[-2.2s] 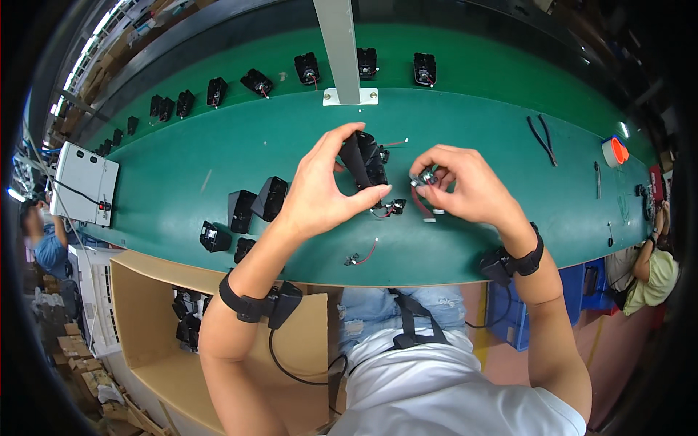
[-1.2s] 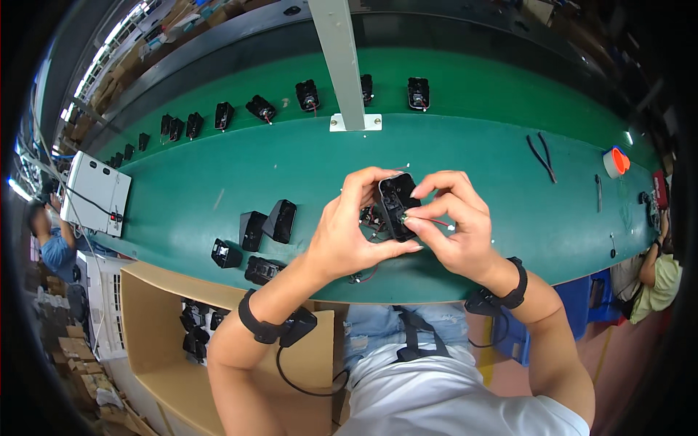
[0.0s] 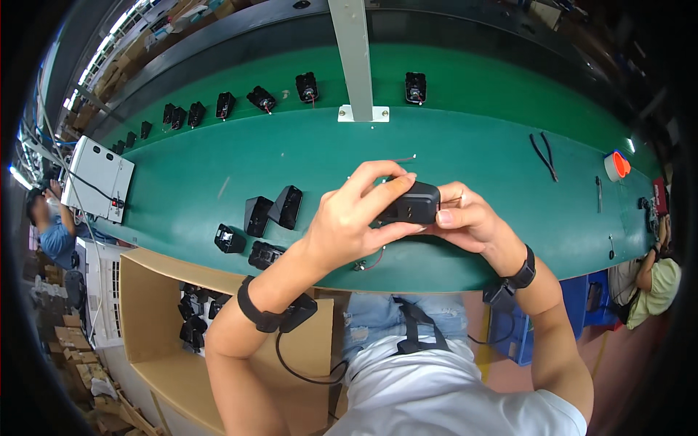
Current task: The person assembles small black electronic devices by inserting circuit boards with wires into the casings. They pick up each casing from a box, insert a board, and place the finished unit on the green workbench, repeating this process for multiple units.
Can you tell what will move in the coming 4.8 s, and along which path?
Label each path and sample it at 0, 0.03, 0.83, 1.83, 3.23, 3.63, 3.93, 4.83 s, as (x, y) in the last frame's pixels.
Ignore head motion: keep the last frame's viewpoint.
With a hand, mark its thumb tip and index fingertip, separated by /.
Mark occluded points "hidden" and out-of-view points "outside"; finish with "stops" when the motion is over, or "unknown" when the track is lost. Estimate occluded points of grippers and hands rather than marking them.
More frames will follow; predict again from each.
black plastic casing: (412, 203) (410, 204) (454, 90) (431, 94) stops
black plastic casing: (286, 206) (286, 206) (295, 201) (339, 186) (376, 205) (384, 209) (382, 207) (382, 179)
small circuit board with wires: hidden hidden (386, 166) (411, 165) (396, 221) (395, 221) (395, 218) hidden
left hand: (410, 226)/(407, 180) (411, 226)/(407, 180) (290, 216)/(288, 187) (343, 204)/(340, 165) (365, 226)/(391, 186) (388, 216)/(400, 182) (393, 203)/(399, 157) (370, 156)/(352, 137)
right hand: (439, 219)/(414, 210) (440, 218)/(414, 210) (466, 104)/(457, 88) (408, 178)/(419, 160) (407, 219)/(406, 212) (405, 225)/(406, 215) (403, 223)/(405, 218) (413, 200)/(405, 182)

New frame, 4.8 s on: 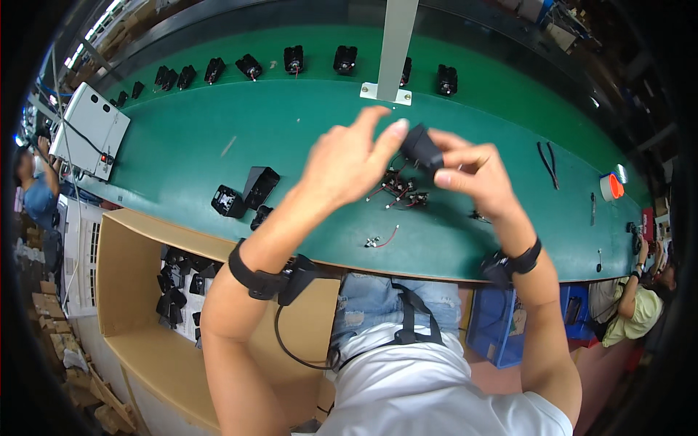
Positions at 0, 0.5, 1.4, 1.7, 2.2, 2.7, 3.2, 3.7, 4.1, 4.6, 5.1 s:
black plastic casing: (421, 150) (484, 94) (482, 82) stops
black plastic casing: (260, 186) (264, 184) (416, 184) (410, 162) (425, 170) (422, 167) (423, 177) (422, 167) stops
small circuit board with wires: (438, 161) (438, 161) (445, 162) (428, 168) (432, 185) (429, 181) (428, 181) (426, 181) (424, 170) (429, 172) hidden
left hand: (401, 130)/(379, 111) (268, 184)/(263, 156) (422, 220)/(433, 168) (431, 201)/(432, 139) (430, 214)/(439, 142) (430, 212)/(432, 140) (427, 221)/(431, 153) (426, 211)/(427, 136) (423, 204)/(427, 129) stops
right hand: (436, 182)/(428, 164) (487, 109)/(486, 95) (453, 160)/(448, 154) (442, 173)/(440, 165) (439, 194)/(441, 189) (439, 194)/(439, 186) (444, 202)/(446, 198) (433, 184)/(438, 177) (432, 175)/(437, 167) (440, 182)/(444, 175) (439, 186)/(436, 174)

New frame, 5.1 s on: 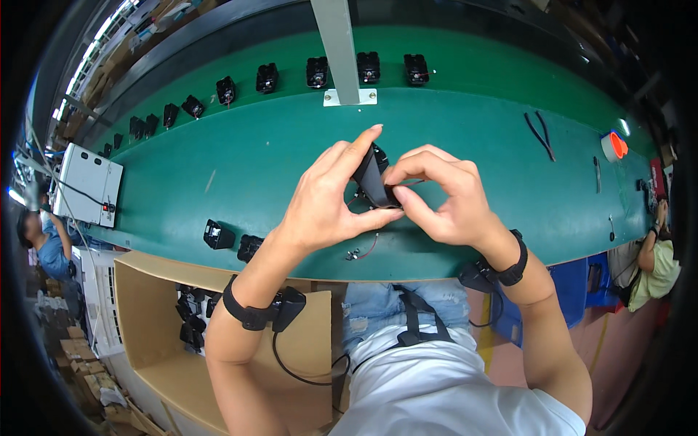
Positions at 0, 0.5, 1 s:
black plastic casing: (374, 177) (385, 187) (386, 188)
left hand: (393, 212)/(378, 126) (396, 206)/(373, 143) (402, 216)/(373, 142)
right hand: (404, 191)/(396, 179) (401, 196)/(382, 186) (404, 180)/(384, 200)

